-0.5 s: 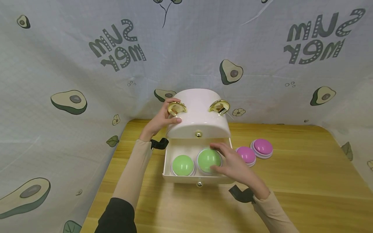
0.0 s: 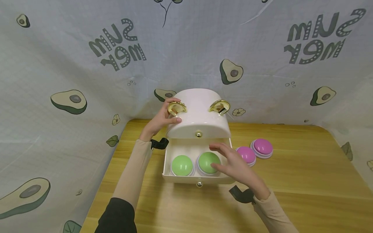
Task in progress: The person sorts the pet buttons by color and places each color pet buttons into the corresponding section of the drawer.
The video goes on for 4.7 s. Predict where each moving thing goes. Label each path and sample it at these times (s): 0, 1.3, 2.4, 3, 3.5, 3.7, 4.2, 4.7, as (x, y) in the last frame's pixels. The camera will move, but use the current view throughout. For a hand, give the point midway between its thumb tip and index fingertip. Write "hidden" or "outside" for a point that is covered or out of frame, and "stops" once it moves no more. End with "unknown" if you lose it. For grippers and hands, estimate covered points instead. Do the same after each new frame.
right hand: (217, 157) (223, 177) (210, 197) (207, 192) (207, 191) (207, 191) (206, 187) (208, 179)

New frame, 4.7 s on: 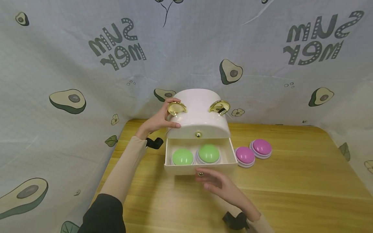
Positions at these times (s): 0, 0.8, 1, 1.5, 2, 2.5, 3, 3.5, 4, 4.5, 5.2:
white middle drawer with gold knob: (200, 159) (198, 153) (198, 151) (197, 147) stops
right hand: (207, 179) (203, 167) (203, 164) (201, 156) (202, 151) (202, 149) (201, 150) (203, 152) (209, 160) (203, 162) (202, 159)

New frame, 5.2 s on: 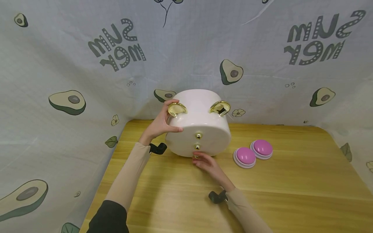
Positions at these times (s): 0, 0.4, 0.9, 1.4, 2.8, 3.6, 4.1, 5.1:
white bottom drawer with gold knob: (196, 155) (197, 154) (197, 154) (197, 155) (198, 167) (198, 172) stops
right hand: (202, 160) (202, 159) (202, 159) (203, 160) (204, 188) (204, 199) (204, 201) (230, 183)

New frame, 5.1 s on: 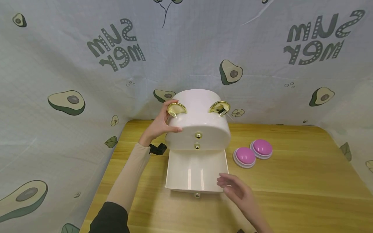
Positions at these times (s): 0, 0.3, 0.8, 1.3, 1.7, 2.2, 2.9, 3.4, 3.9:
right hand: (230, 184) (248, 169) (259, 161) (258, 156) (256, 155) (254, 155) (254, 155) (257, 155) (252, 157)

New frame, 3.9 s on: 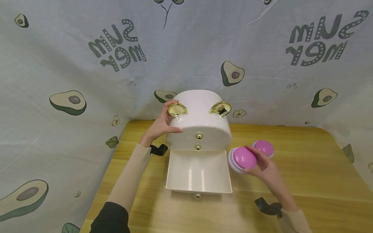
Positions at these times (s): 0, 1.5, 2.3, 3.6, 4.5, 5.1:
pink pet button: (242, 160) (182, 175) (199, 180) stops
right hand: (253, 158) (189, 175) (197, 170) (256, 153) (270, 148) (274, 148)

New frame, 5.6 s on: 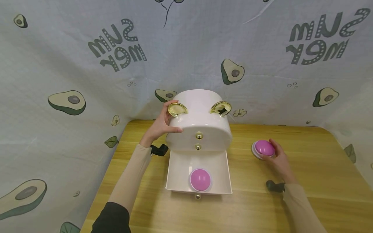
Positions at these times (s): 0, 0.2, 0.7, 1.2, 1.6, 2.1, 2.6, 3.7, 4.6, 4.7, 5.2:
pink pet button: (263, 150) (264, 150) (264, 149) (264, 149) (254, 149) (230, 157) (201, 165) (189, 187) (190, 183) stops
left hand: (185, 116) (186, 116) (185, 115) (185, 115) (186, 115) (185, 116) (185, 115) (187, 125) (187, 122) stops
right hand: (274, 146) (274, 146) (273, 146) (274, 146) (264, 147) (239, 156) (210, 163) (194, 184) (195, 181) (196, 182) (199, 178)

